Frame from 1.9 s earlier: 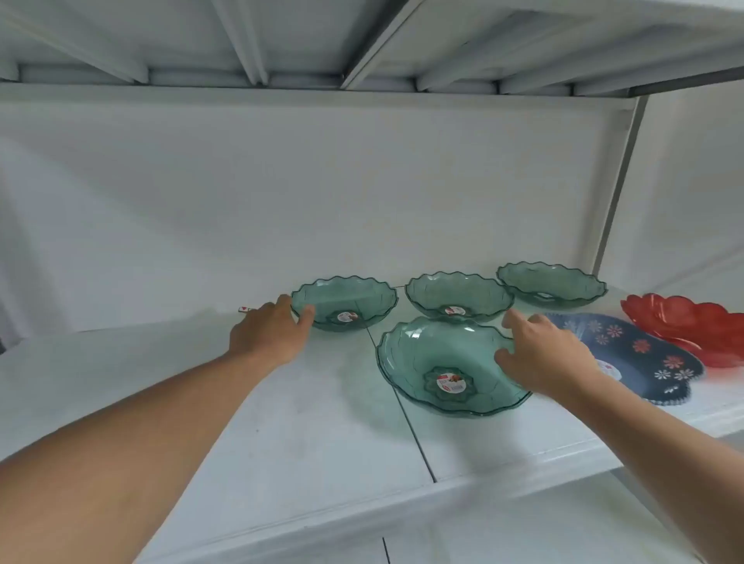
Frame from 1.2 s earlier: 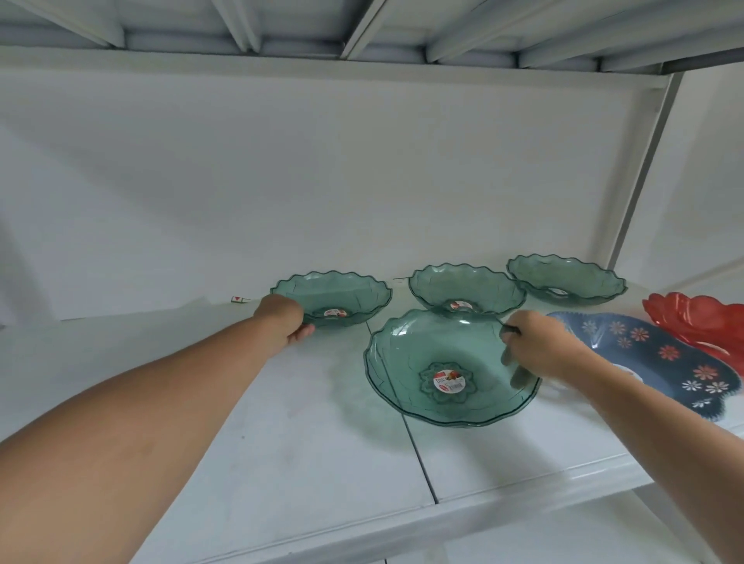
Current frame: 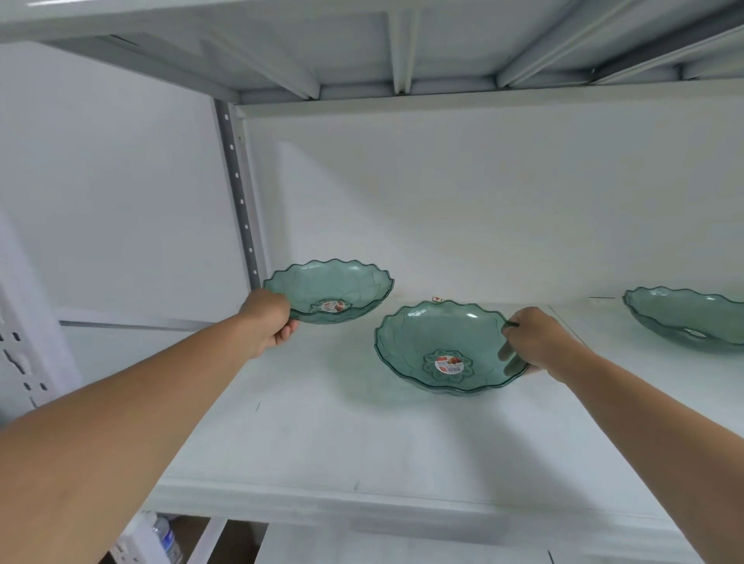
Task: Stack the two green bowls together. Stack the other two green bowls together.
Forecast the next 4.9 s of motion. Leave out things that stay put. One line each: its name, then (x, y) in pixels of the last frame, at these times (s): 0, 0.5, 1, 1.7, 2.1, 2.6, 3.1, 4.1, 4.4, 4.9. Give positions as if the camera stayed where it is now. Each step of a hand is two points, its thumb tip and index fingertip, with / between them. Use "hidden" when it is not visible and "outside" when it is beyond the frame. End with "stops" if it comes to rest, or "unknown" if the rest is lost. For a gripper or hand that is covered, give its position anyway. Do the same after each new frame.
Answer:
green scalloped bowl: (329, 291) (320, 308) (329, 310) stops
green scalloped bowl: (450, 347) (458, 318) stops
green scalloped bowl: (688, 319) (688, 319) (688, 319) (688, 319) (688, 319) (688, 319) (688, 319) (675, 317) (672, 313) (628, 292)
left hand: (280, 307)/(297, 307) (273, 322)/(288, 324) (288, 311)/(277, 331) (437, 295)/(422, 282) (587, 290)/(557, 284) (681, 282)/(645, 282) (700, 285)/(658, 286) (670, 332)/(642, 327) (674, 322)/(652, 314) (618, 305)/(620, 308)
right hand: (515, 331)/(507, 340) (518, 332)/(512, 331) (513, 312)/(520, 311) (567, 313)/(574, 320) (729, 314)/(733, 327) outside outside outside outside outside

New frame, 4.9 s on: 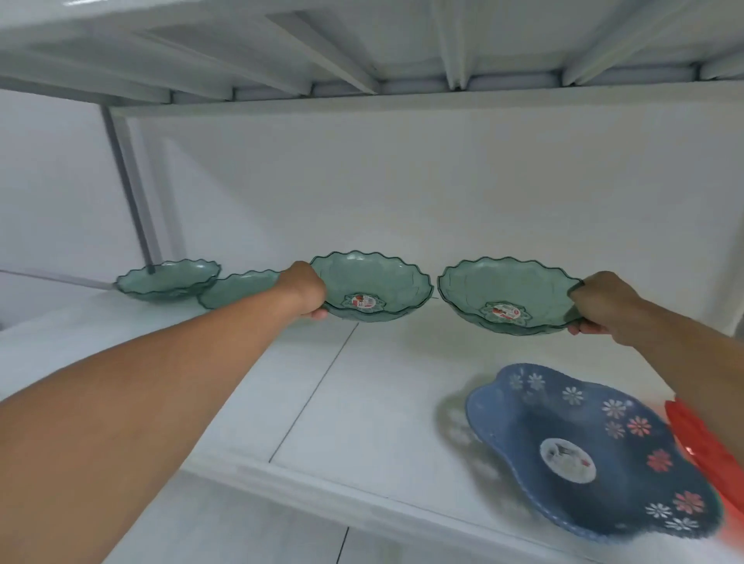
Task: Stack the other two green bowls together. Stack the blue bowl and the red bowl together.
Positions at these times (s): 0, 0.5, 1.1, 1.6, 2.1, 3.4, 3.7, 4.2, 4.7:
green scalloped bowl: (369, 285) (201, 274) (128, 254) (174, 264) (188, 276) stops
green scalloped bowl: (509, 295) (343, 281) (271, 268) (260, 280) (257, 289) stops
left hand: (313, 290)/(318, 293) (118, 278)/(133, 280) (56, 258)/(74, 264) (122, 262)/(127, 263) (128, 274)/(135, 267) (211, 269)/(230, 262) (295, 299)/(311, 289) (468, 350)/(471, 346) (522, 376)/(494, 378)
right hand: (583, 303)/(572, 313) (397, 291)/(392, 301) (312, 273)/(315, 280) (302, 286)/(302, 292) (299, 292)/(300, 294) (280, 286)/(296, 292) (358, 332)/(374, 337) (664, 427)/(662, 454) outside

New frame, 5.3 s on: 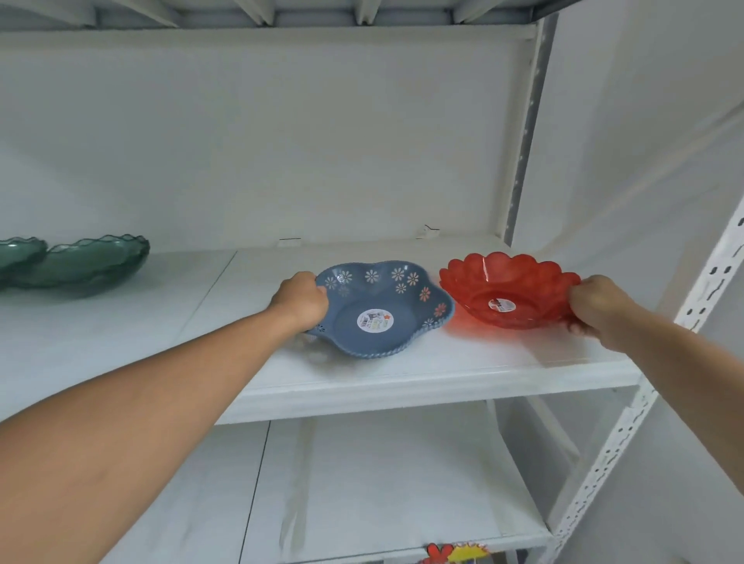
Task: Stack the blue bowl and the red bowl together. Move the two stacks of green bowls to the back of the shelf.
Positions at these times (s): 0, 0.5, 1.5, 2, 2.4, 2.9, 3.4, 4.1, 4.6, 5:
green scalloped bowl: (16, 261) (16, 261) (16, 261) (16, 261) (16, 261) (16, 261) (16, 261) (16, 261) (5, 269) (44, 246)
green scalloped bowl: (84, 266) (84, 266) (84, 266) (84, 266) (84, 266) (84, 266) (84, 266) (84, 266) (94, 265) (151, 251)
green scalloped bowl: (16, 254) (16, 254) (16, 254) (16, 254) (16, 254) (16, 254) (16, 254) (16, 254) (5, 263) (44, 240)
green scalloped bowl: (84, 258) (84, 258) (84, 258) (84, 258) (84, 258) (84, 258) (84, 258) (84, 258) (95, 259) (152, 244)
blue flower-patterned bowl: (378, 308) (178, 308) outside outside outside stops
red scalloped bowl: (509, 291) (362, 270) (80, 308) (46, 322) (45, 338) (37, 344) stops
left hand: (317, 288)/(317, 300) (103, 296)/(103, 314) outside outside outside outside outside outside outside outside
right hand: (582, 300)/(566, 311) (414, 283)/(404, 290) (120, 309)/(107, 320) (70, 332)/(58, 337) (71, 341)/(62, 347) (24, 260)/(57, 269) (14, 249)/(37, 257) (127, 249)/(157, 248) (149, 261)/(143, 269) (204, 251)/(202, 255)

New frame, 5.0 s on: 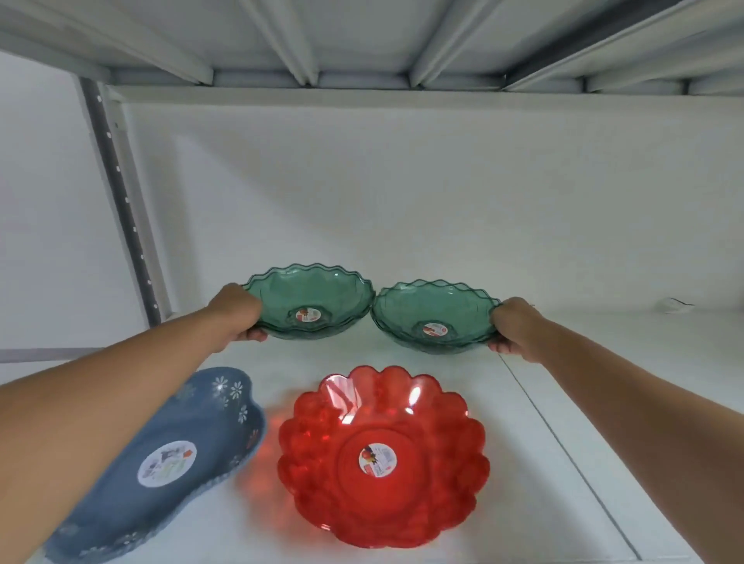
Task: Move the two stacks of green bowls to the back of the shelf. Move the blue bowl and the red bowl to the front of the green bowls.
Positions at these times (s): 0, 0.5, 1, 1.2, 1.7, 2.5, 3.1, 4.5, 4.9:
green scalloped bowl: (308, 305) (425, 297) (481, 299) (510, 297) (562, 304) (601, 324) stops
green scalloped bowl: (436, 319) (551, 322) (623, 320) (647, 323) (705, 319) (707, 330) (735, 331) stops
green scalloped bowl: (308, 298) (425, 290) (482, 293) (510, 291) (562, 297) (600, 318) stops
green scalloped bowl: (437, 312) (553, 315) (626, 313) (651, 316) (709, 313) (710, 324) (734, 322) stops
left hand: (251, 310)/(266, 315) (375, 299)/(386, 307) (437, 299)/(445, 307) (464, 304)/(473, 311) (516, 308)/(527, 315) (576, 327)/(551, 333) (637, 292)/(596, 273) (533, 407)/(491, 370) (320, 452)/(298, 408)
right hand: (503, 323)/(491, 327) (632, 327)/(610, 330) (718, 330)/(691, 334) (738, 332)/(714, 335) outside outside outside (647, 408)/(626, 400) (514, 419)/(497, 410)

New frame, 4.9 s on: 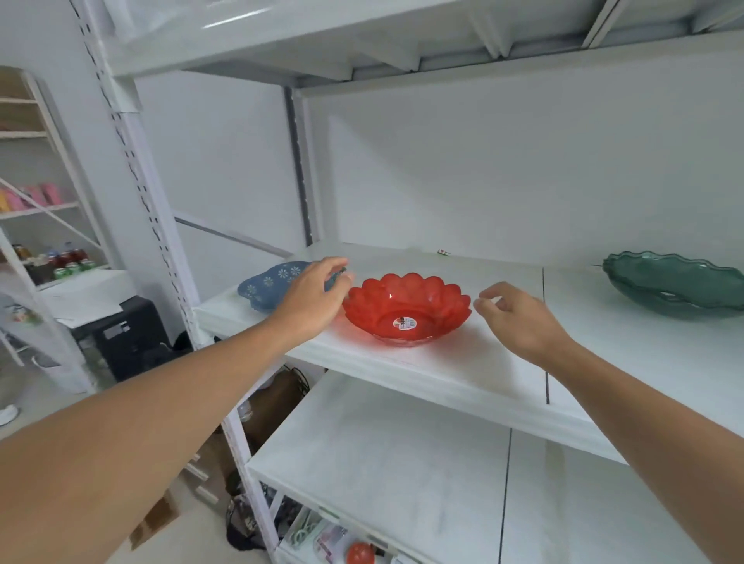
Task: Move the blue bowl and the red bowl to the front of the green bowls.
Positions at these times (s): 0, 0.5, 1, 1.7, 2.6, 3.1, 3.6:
blue flower-patterned bowl: (272, 287) (272, 287) (294, 283) (413, 284) (673, 334) outside outside
red scalloped bowl: (407, 308) (407, 308) (427, 314) (593, 339) outside outside outside
left hand: (349, 273)/(349, 261) (251, 270)/(251, 261) (263, 282)/(267, 290) (367, 281)/(373, 287) (580, 315)/(589, 327) (716, 367)/(715, 375) outside
right hand: (478, 297)/(477, 298) (449, 293)/(469, 289) (463, 323)/(454, 325) (689, 389)/(662, 381) outside outside outside

